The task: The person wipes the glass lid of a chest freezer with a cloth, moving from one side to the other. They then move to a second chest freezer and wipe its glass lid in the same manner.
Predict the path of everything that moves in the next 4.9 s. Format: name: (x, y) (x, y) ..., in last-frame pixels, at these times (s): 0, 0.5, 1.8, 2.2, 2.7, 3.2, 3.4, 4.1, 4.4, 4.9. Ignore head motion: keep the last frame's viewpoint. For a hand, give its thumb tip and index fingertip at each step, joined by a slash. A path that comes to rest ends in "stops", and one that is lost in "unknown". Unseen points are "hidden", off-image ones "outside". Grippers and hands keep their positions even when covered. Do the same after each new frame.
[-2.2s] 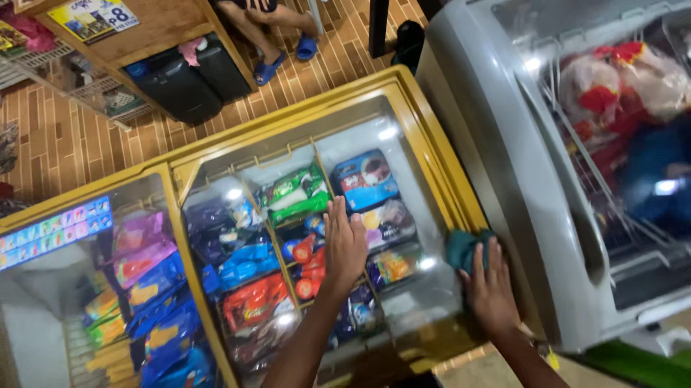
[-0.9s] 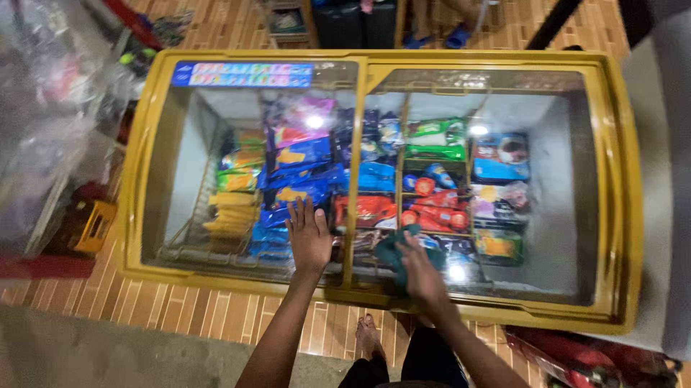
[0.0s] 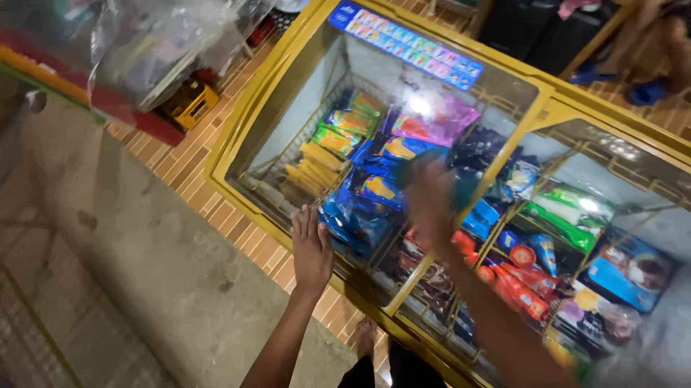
teal cleaning cloth: (434, 181) (477, 138) (363, 221) (471, 155) (391, 255) (320, 187) (318, 185) (332, 164) (395, 99) (337, 172)
left hand: (324, 223)/(313, 206) (315, 229)/(302, 213) (283, 200)/(266, 186) (256, 207)/(239, 195) (258, 208)/(244, 196) (255, 216)/(241, 205) (263, 209)/(249, 198) (265, 208)/(257, 198) (257, 212)/(249, 202) (278, 204)/(268, 193)
right hand: (427, 176)/(436, 156) (460, 148)/(464, 133) (347, 238)/(345, 224) (445, 155)/(454, 133) (371, 281)/(361, 259) (306, 208)/(297, 192) (306, 205)/(297, 190) (327, 176)/(323, 166) (374, 94)/(383, 76) (334, 185)/(324, 171)

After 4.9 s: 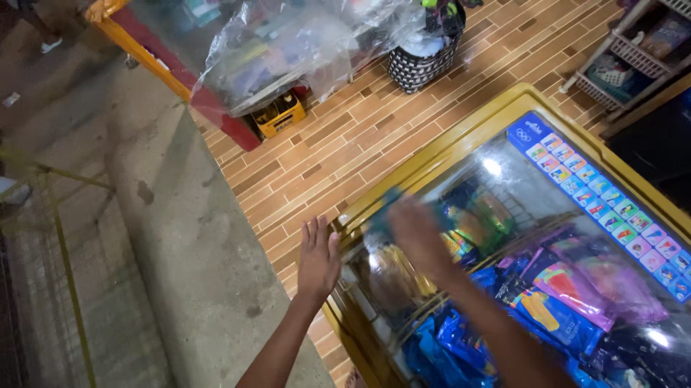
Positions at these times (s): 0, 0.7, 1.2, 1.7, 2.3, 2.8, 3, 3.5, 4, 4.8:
teal cleaning cloth: (405, 216) (434, 188) (547, 153) (458, 119) (552, 140) (495, 109) (609, 192) (527, 150) (575, 216) (527, 182)
left hand: (334, 237)/(320, 219) (379, 222)/(364, 202) (424, 150)/(411, 132) (397, 136)/(389, 121) (396, 119)/(385, 116) (395, 117)/(385, 111) (390, 108)/(383, 99) (406, 107)/(408, 85) (424, 141)/(428, 118) (363, 155)/(358, 134)
right hand: (398, 229)/(391, 211) (414, 200)/(409, 179) (525, 144)/(543, 127) (431, 127)/(437, 110) (525, 134)/(544, 116) (476, 111)/(487, 91) (586, 179)/(605, 166) (510, 155)/(524, 134) (550, 207)/(571, 196) (497, 178)/(521, 163)

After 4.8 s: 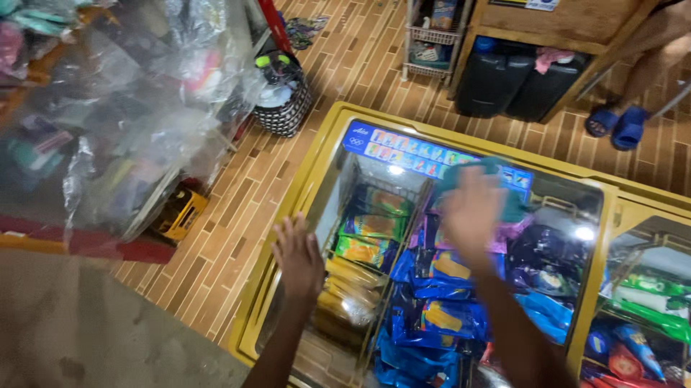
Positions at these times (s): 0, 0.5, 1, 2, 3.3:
teal cleaning cloth: (478, 191) (469, 232) (323, 347) outside (551, 327)
left hand: (314, 233)/(299, 211) (311, 273)/(295, 250) (324, 289)/(305, 265) (378, 268)/(369, 237) (493, 301)/(474, 267)
right hand: (450, 197)/(464, 176) (448, 252)/(450, 227) (340, 359)/(331, 328) outside/(493, 373) (533, 339)/(535, 311)

